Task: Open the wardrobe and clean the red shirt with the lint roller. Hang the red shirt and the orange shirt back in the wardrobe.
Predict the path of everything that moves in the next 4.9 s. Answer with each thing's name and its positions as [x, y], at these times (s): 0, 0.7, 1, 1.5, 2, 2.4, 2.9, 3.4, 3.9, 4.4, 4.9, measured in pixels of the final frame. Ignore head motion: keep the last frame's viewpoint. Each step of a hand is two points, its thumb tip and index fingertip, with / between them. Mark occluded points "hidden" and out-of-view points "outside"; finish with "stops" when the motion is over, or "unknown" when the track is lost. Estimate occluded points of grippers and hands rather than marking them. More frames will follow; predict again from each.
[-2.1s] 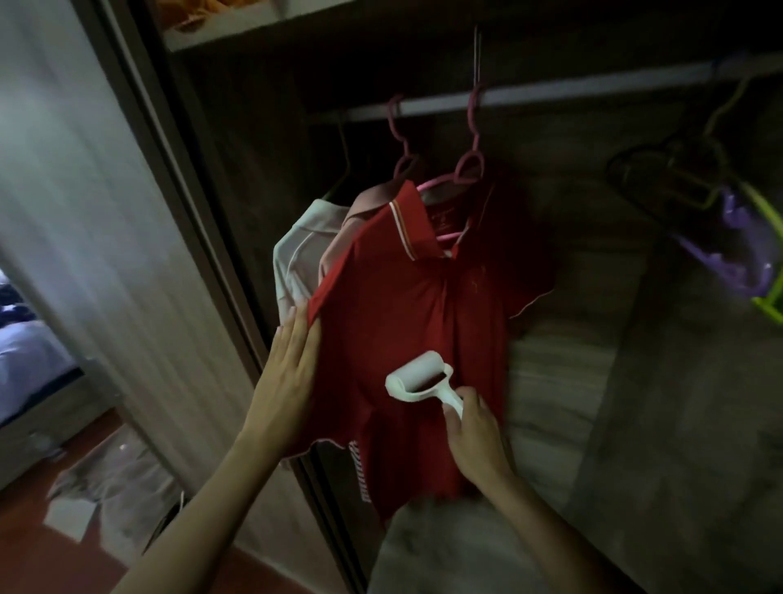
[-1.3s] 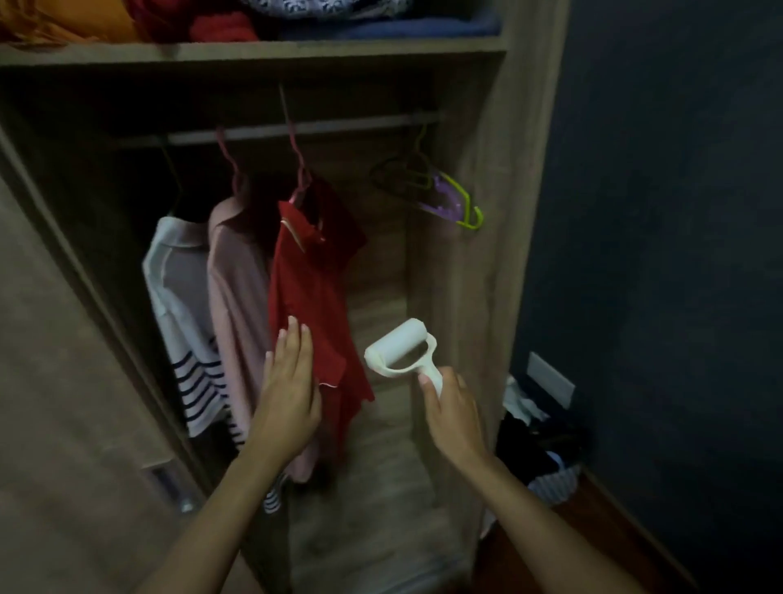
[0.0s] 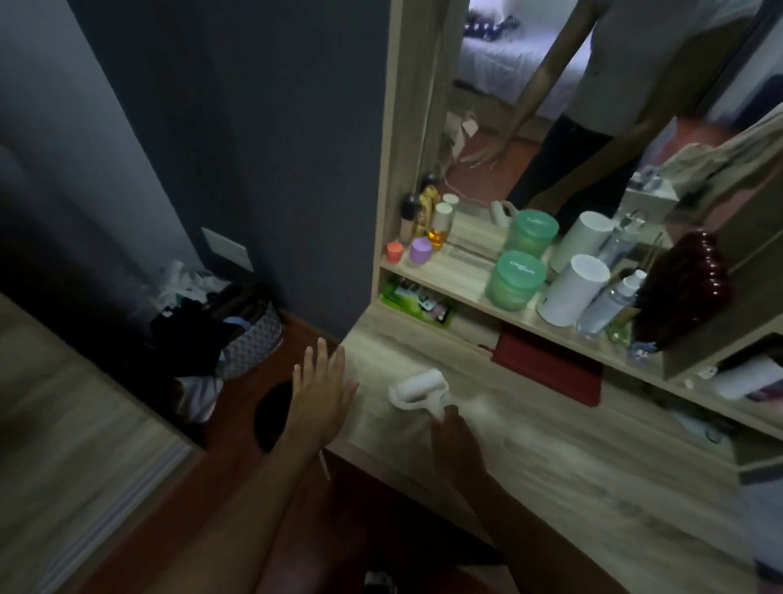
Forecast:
white lint roller: [422, 393] [421, 403] [420, 409] hidden hidden hidden hidden hidden hidden hidden hidden
left hand: [358, 378]/[338, 345] [335, 411]/[312, 381] [261, 423]/[239, 393] outside unknown
right hand: [434, 420]/[441, 416] [423, 431]/[442, 403] [319, 440]/[337, 407] outside unknown

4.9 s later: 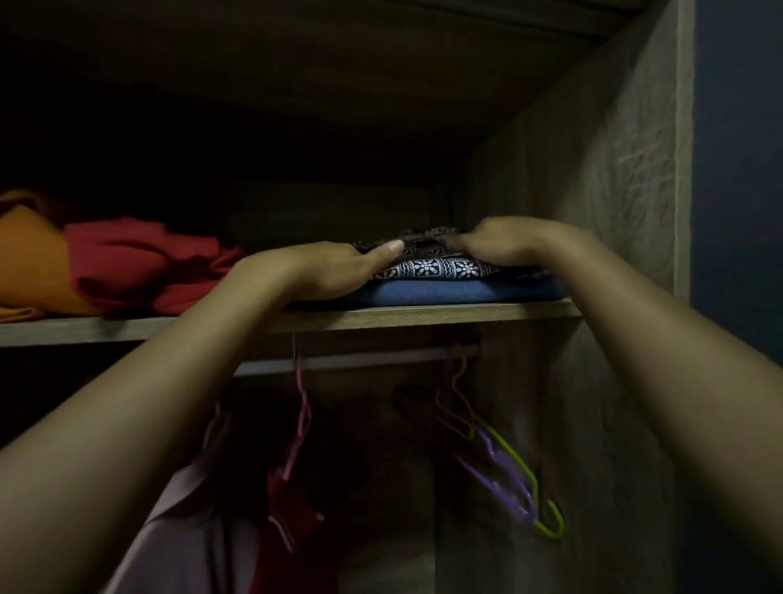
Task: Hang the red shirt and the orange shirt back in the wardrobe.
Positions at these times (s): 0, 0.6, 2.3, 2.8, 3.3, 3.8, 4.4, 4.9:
red polo shirt with yellow trim: [144, 265] [144, 265] [145, 324] [160, 580] outside hidden hidden outside
left hand: [404, 246]/[377, 273] [436, 268]/[421, 276] [32, 381]/[32, 278] outside/[124, 563] outside outside outside outside
right hand: [442, 234]/[462, 247] [471, 243]/[471, 261] [141, 326]/[195, 289] unknown

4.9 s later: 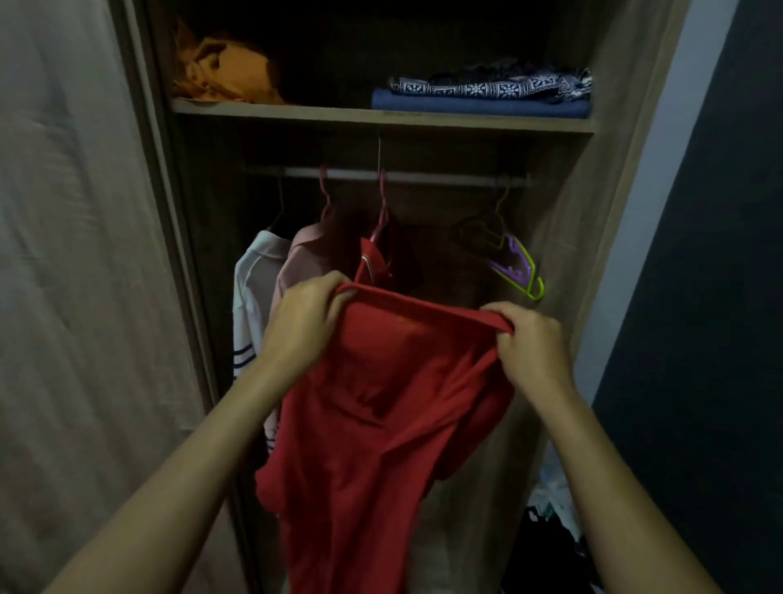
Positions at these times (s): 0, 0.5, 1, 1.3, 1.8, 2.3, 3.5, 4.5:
red polo shirt with yellow trim: [373, 423] [336, 339] [336, 291] [353, 294] [356, 295] [344, 314] [345, 334] [361, 340]
purple plastic hanger: [514, 263] [514, 263] [514, 263] [477, 269] [456, 246] [446, 254] [410, 196] [417, 277]
left hand: [348, 289]/[351, 291] [353, 230]/[359, 228] [337, 210]/[345, 211] [355, 214]/[359, 216] [363, 211]/[366, 212] [347, 216]/[352, 216] [352, 228]/[358, 238] [322, 226]/[325, 228]
right hand: [503, 335]/[479, 307] [455, 253]/[458, 248] [476, 240]/[490, 227] [464, 243]/[482, 237] [454, 194]/[446, 199] [429, 231]/[417, 226] [432, 236]/[427, 239] [431, 268]/[436, 275]

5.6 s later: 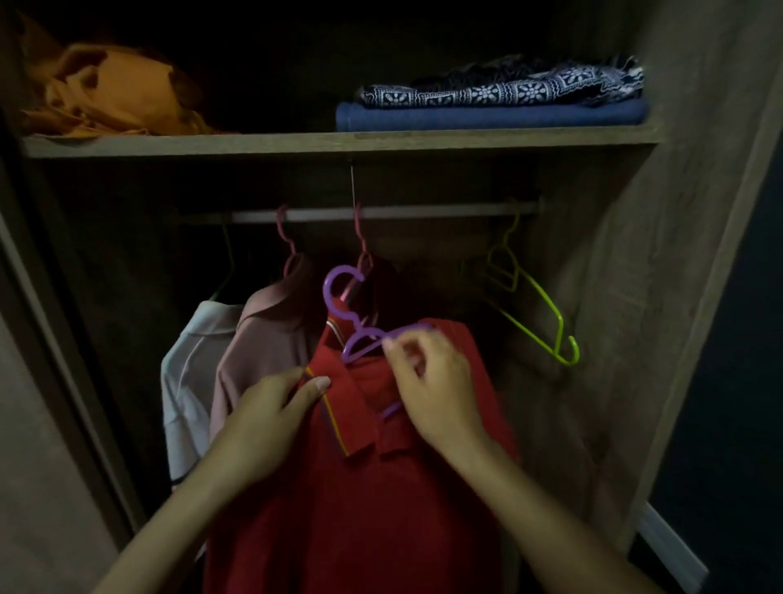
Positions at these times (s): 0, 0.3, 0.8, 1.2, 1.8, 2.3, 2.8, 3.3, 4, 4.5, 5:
red polo shirt with yellow trim: [373, 490] [386, 485] [426, 427] [406, 410] [403, 389] stops
purple plastic hanger: [365, 337] [424, 302] [423, 232] [433, 220] stops
orange shirt: [108, 92] [108, 92] [108, 92] [108, 92] [108, 92] [108, 92] [139, 101] [162, 222] [322, 446] [340, 474] [362, 507]
left hand: [330, 376]/[331, 397] [386, 381]/[405, 383] [334, 353]/[336, 291] [331, 377]/[335, 305] [325, 387]/[330, 316] [122, 20]/outside [157, 84]/[151, 97] [159, 171]/[201, 167] [245, 336]/[275, 304] unknown
right hand: [387, 340]/[394, 350] [397, 328]/[383, 340] [409, 266]/[397, 271] [415, 258]/[415, 264] [429, 352]/[471, 301] [180, 38]/outside [174, 128]/[165, 100] [203, 197]/[227, 223] [399, 395]/[383, 348] unknown

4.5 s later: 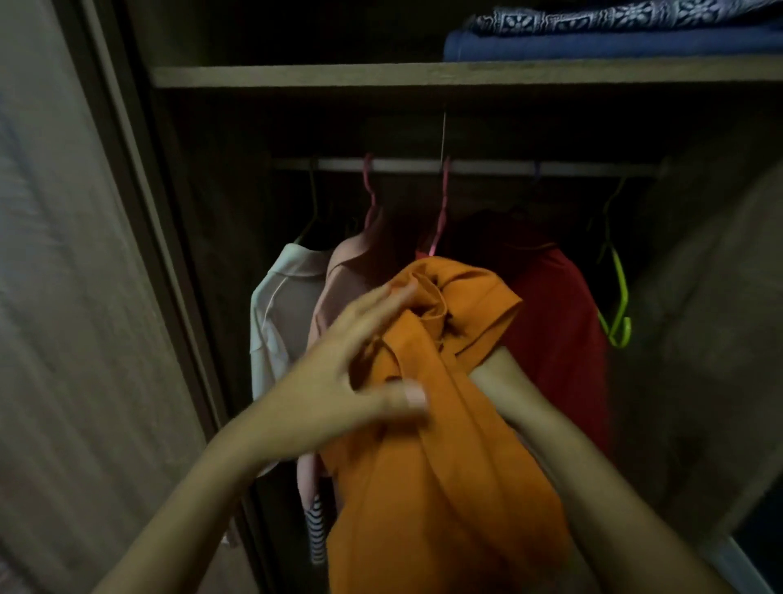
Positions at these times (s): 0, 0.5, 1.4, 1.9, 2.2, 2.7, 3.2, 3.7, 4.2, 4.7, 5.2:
orange shirt: [412, 418] [433, 451] [480, 439] [540, 454] [494, 439] [459, 403] [388, 402] [393, 405] [400, 408] [389, 427] [385, 438]
lime green plastic hanger: [618, 284] [618, 284] [618, 284] [618, 284] [618, 284] [618, 284] [618, 284] [584, 288] [586, 283] [512, 276] [512, 214]

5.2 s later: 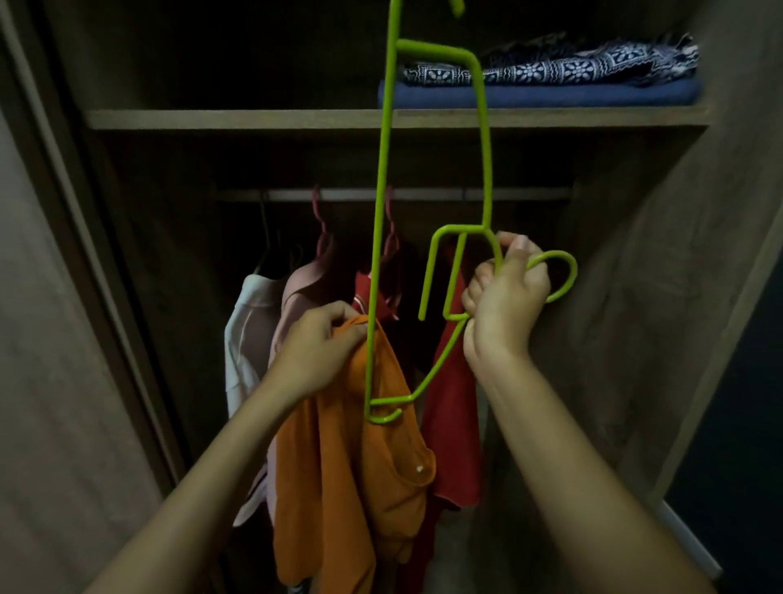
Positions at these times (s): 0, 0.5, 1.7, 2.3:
orange shirt: [349, 459] [335, 468] [351, 476] [428, 467]
lime green plastic hanger: [440, 245] [411, 275] [407, 384] [473, 317]
left hand: [370, 320]/[368, 330] [336, 315]/[347, 322] [303, 305]/[316, 313] [341, 346]/[345, 368]
right hand: [522, 241]/[494, 240] [499, 256]/[475, 260] [409, 351]/[403, 355] [465, 245]/[452, 259]

